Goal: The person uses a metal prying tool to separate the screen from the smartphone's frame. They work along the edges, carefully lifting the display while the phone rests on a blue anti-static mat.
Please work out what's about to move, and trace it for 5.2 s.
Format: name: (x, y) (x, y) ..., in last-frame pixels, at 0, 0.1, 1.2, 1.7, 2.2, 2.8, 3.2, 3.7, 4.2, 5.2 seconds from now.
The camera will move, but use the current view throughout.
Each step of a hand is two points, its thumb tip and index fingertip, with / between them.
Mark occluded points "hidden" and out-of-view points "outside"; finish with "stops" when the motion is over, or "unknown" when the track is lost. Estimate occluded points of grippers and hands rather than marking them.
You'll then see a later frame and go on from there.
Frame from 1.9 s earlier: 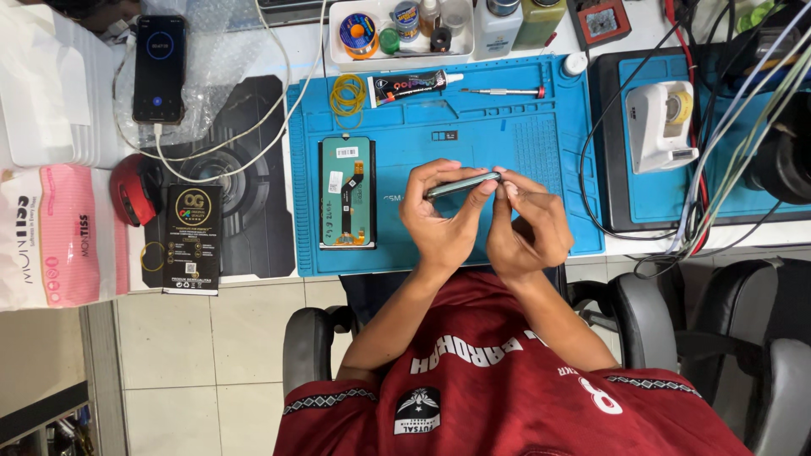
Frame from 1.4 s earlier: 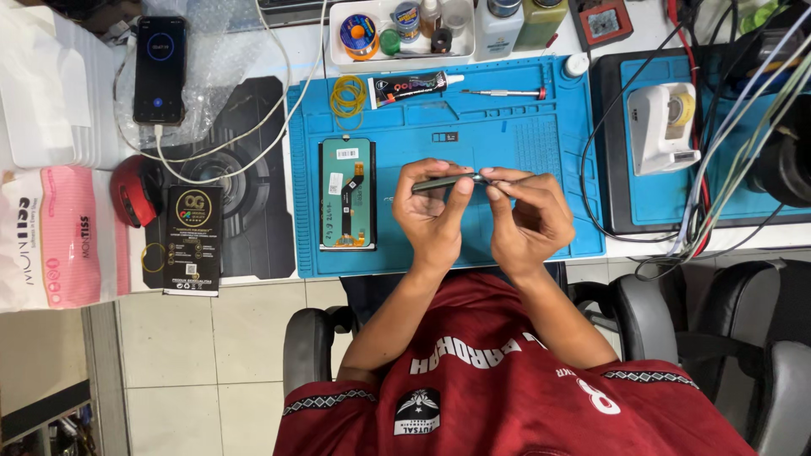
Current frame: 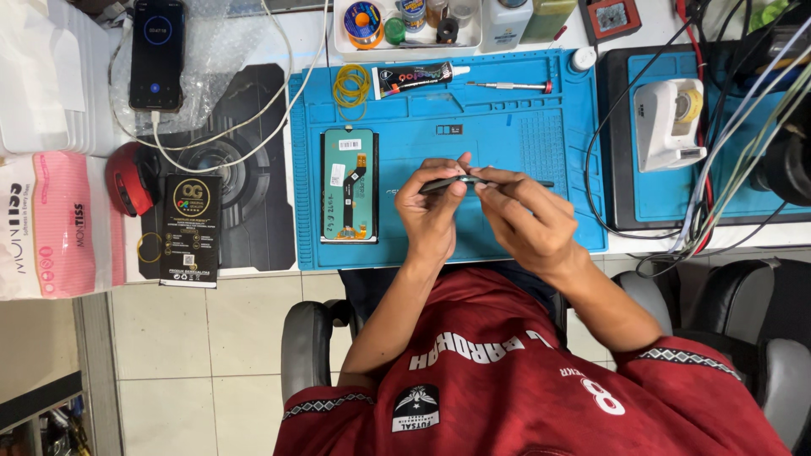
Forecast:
thin metal prying blade: (473, 181) (473, 181) (495, 187) (507, 188) (499, 188) (510, 182) (508, 187) hidden hidden hidden
left hand: (464, 184)/(457, 175) (463, 183)/(456, 174) (456, 192)/(447, 184) (447, 190)/(439, 183) (447, 193)/(440, 185) (459, 194)/(454, 174) (455, 187)/(451, 179) (443, 189)/(442, 172) (462, 194)/(456, 180) (472, 188)/(470, 177)
right hand: (482, 184)/(485, 186) (482, 184)/(485, 185) (496, 192)/(503, 192) (508, 192)/(515, 194) (502, 195)/(506, 190) (511, 189)/(513, 186) (514, 193)/(515, 187) (495, 196)/(494, 187) (485, 196)/(485, 186) (488, 186)/(485, 180)

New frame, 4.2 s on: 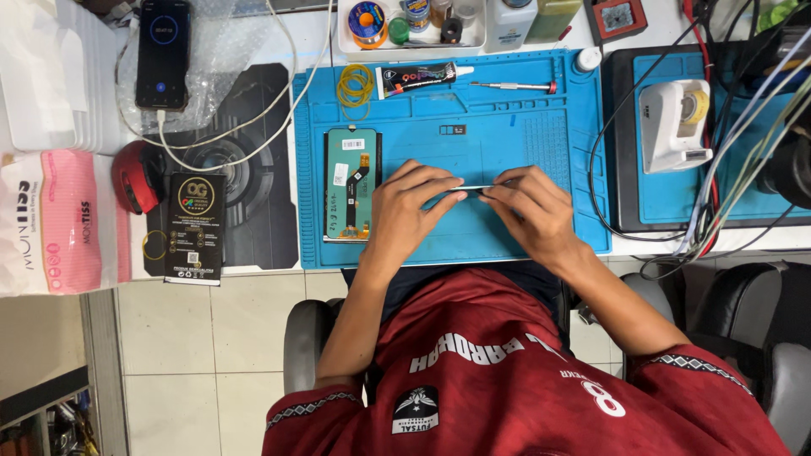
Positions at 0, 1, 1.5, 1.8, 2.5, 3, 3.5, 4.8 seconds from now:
left hand: (463, 197)/(457, 182) (473, 190)/(471, 179) (474, 191)/(470, 179) (475, 191)/(470, 180) (477, 193)/(470, 180) (484, 194)/(472, 181) (499, 191)/(497, 178) (501, 191)/(497, 177)
right hand: (486, 199)/(487, 189) (489, 188)/(487, 183) (487, 189)/(484, 183) (499, 193)/(495, 187) (502, 193)/(500, 187) (516, 189)/(515, 193) (516, 191)/(513, 190) (524, 189)/(519, 181)

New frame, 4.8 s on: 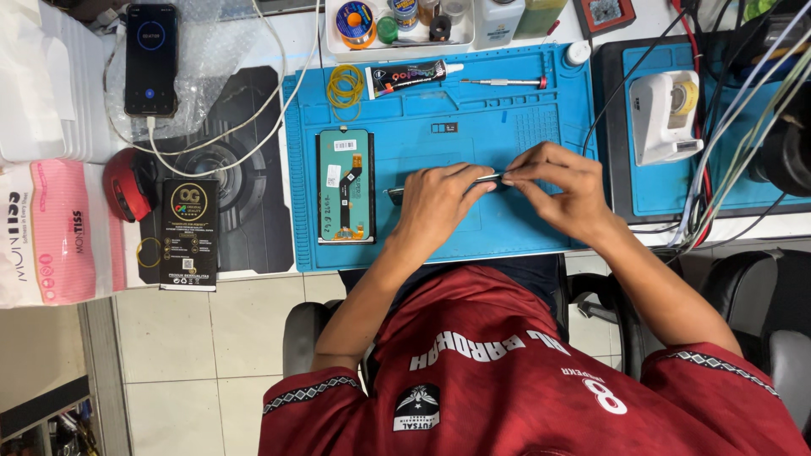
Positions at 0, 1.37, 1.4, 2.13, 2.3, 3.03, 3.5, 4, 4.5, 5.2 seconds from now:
dark smartphone with teal back: (479, 180) (476, 185) (476, 188) (484, 164) (475, 168) (442, 170) (444, 175) stops
thin metal prying blade: hidden hidden hidden hidden (496, 157) (443, 157) (436, 158) (466, 156) (469, 164) (477, 167)
left hand: (494, 186)/(489, 173) (495, 192)/(490, 180) (495, 195)/(490, 182) (490, 168)/(487, 141) (469, 167)/(469, 138) (431, 160)/(424, 139) (428, 165)/(422, 143) (431, 167)/(422, 149) stops
right hand: (516, 184)/(511, 177) (524, 179)/(521, 172) (525, 178)/(523, 172) (524, 156)/(542, 148) (498, 157)/(511, 154) (451, 170)/(443, 160) (446, 162)/(446, 152) (474, 168)/(471, 161) (475, 181)/(483, 176) (483, 177)/(485, 178)

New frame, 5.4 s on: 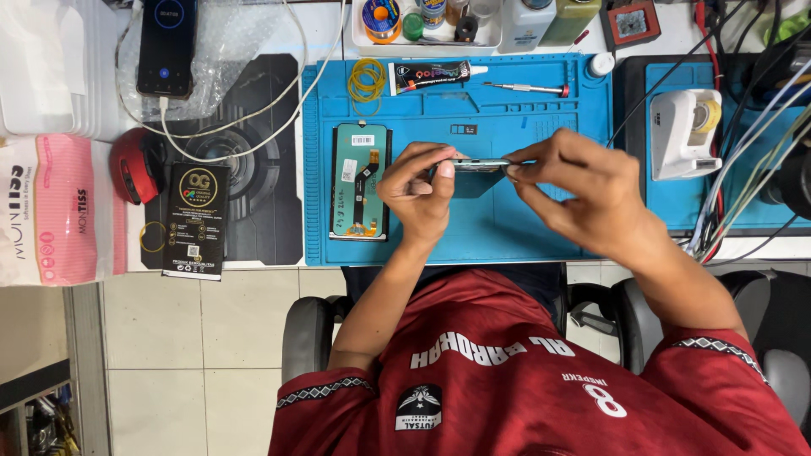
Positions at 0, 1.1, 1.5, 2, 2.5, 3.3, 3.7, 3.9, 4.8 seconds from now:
dark smartphone with teal back: (476, 175) (476, 174) (476, 171) (472, 172) (472, 172) (471, 172) (466, 174) (456, 177) (481, 184)
thin metal prying blade: (512, 167) (514, 169) (513, 169) (509, 167) (506, 169) (503, 172) (498, 176) (498, 178) (501, 191)
left hand: (452, 159)/(452, 148) (446, 161)/(452, 146) (446, 158)/(451, 147) (442, 163)/(449, 149) (443, 157)/(450, 145) (440, 156)/(449, 144) (442, 151)/(442, 127) (486, 165)/(426, 121) (441, 173)/(445, 175)
right hand: (517, 177)/(523, 171) (517, 173)/(526, 171) (509, 172)/(524, 177) (507, 175)/(516, 173) (504, 182)/(513, 183) (503, 179)/(511, 177) (497, 184)/(504, 180) (492, 187)/(501, 181) (507, 189)/(508, 182)

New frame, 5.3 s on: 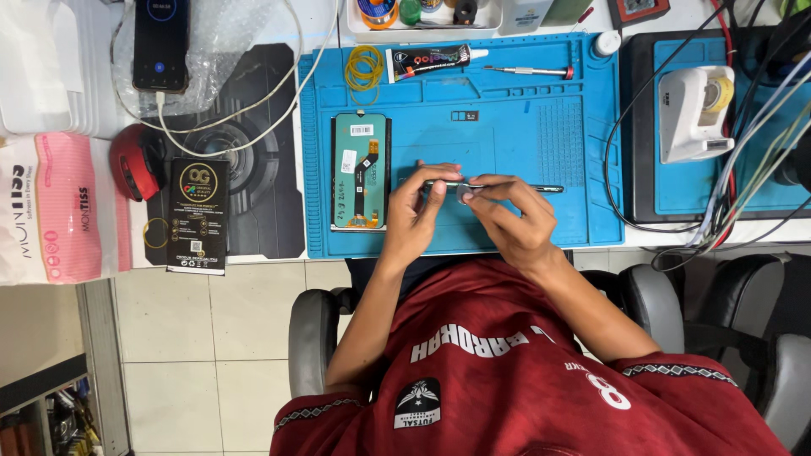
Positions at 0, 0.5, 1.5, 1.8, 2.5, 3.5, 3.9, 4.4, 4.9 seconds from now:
thin metal prying blade: (464, 191) (460, 193) (470, 190) (472, 189) (477, 190) (494, 189) (514, 193) (518, 190) (568, 171)
right hand: (468, 201)/(471, 197) (469, 202)/(465, 194) (471, 195)/(458, 186) (485, 197)/(472, 189) (483, 197)/(474, 193) (502, 193)/(494, 188) (513, 195)/(511, 193) (522, 190)/(519, 188) (573, 155)/(576, 151)

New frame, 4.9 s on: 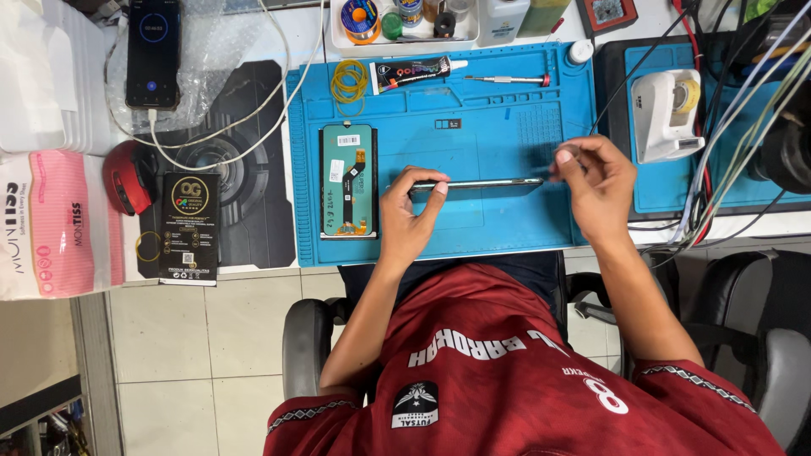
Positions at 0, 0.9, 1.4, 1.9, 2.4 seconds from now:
thin metal prying blade: (555, 170) (532, 185) (526, 178) (540, 175) hidden
right hand: (559, 154)/(562, 150) (538, 184)/(535, 179) (537, 181)/(529, 174) (550, 167)/(554, 159) (503, 182)/(550, 140)

